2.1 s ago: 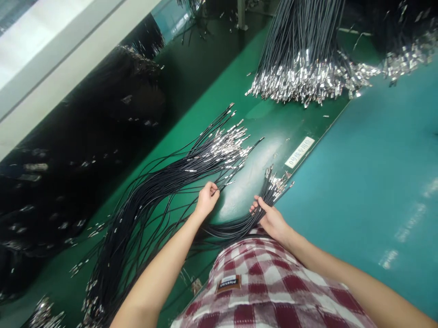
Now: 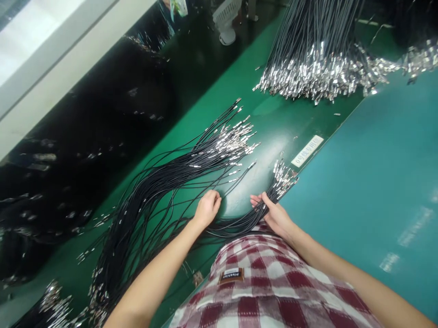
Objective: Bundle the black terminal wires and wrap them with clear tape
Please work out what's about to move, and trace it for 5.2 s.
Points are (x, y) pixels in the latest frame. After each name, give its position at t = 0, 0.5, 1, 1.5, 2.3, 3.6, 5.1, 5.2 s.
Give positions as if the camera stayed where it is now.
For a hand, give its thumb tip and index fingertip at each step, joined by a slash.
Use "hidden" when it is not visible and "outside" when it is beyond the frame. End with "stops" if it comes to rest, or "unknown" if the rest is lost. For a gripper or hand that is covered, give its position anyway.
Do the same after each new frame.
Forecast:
bundle of black terminal wires: (241, 224) (251, 228) (241, 225) (239, 227) (243, 226) (241, 225) (241, 223) (241, 221)
left hand: (219, 200)/(220, 202) (241, 214)/(242, 218) (222, 205)/(221, 208) (215, 205)/(214, 203) (240, 219)/(244, 220) (225, 189)/(226, 191) (235, 187)/(236, 187) (222, 178)/(223, 176)

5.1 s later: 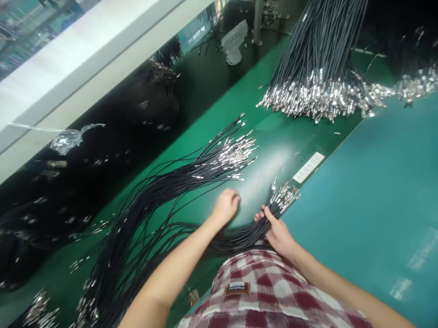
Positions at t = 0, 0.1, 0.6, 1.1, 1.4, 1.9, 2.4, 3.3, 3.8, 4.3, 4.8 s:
left hand: (237, 199)/(238, 199) (225, 189)/(226, 187) (203, 188)/(205, 186) (230, 197)/(230, 201) (253, 195)/(251, 199) (224, 206)/(226, 207) (243, 228)/(248, 228) (187, 212)/(189, 207) (220, 192)/(221, 190) (239, 173)/(242, 177) (255, 210)/(253, 215)

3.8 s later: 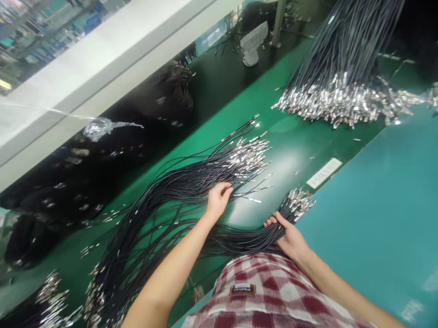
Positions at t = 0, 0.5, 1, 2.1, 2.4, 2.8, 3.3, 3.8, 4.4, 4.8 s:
bundle of black terminal wires: (248, 241) (252, 241) (256, 240) (261, 239) (254, 240) (253, 239) (254, 238) stops
left hand: (231, 191)/(232, 189) (253, 173)/(255, 177) (268, 211)/(264, 216) (258, 232)/(257, 235) (245, 213)/(242, 213) (238, 214)/(240, 216) (236, 210)/(240, 207) (228, 196)/(230, 197) (246, 197)/(247, 199) (254, 193)/(258, 194)

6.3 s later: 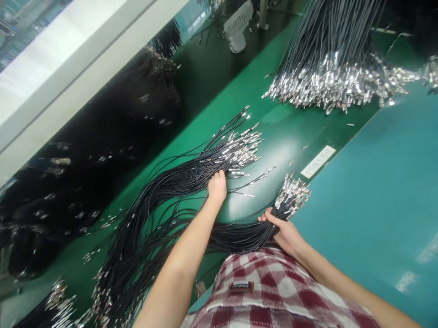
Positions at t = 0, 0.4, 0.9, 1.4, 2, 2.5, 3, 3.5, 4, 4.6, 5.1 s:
bundle of black terminal wires: (245, 237) (246, 238) (250, 237) (245, 236) (239, 234) (248, 239) (247, 237) (250, 234) (248, 235) (263, 229) (257, 233)
left hand: (218, 181)/(221, 177) (231, 188)/(231, 186) (243, 205)/(242, 202) (255, 214)/(255, 217) (275, 209)/(279, 201) (239, 194)/(240, 190) (226, 193)/(227, 194) (232, 233)/(229, 236) (228, 197)/(230, 199) (262, 218)/(263, 221) (252, 230)/(253, 233)
right hand: (267, 213)/(267, 214) (267, 213)/(267, 215) (266, 214)/(264, 205) unknown

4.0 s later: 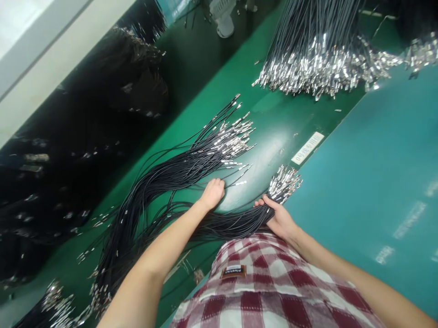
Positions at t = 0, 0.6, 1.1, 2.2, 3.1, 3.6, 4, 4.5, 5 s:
bundle of black terminal wires: (241, 222) (255, 216) (250, 220) (247, 220) (239, 223) (243, 221) (244, 220) (247, 221) (239, 223)
left hand: (221, 189)/(223, 190) (254, 205)/(255, 209) (245, 217)/(246, 220) (245, 210)/(243, 214) (234, 188)/(234, 183) (246, 205)/(246, 210) (243, 213)/(241, 219) (243, 206)/(244, 212) (232, 187)/(231, 188)
right hand: (261, 195)/(263, 201) (263, 201)/(261, 198) (260, 197)/(259, 194) stops

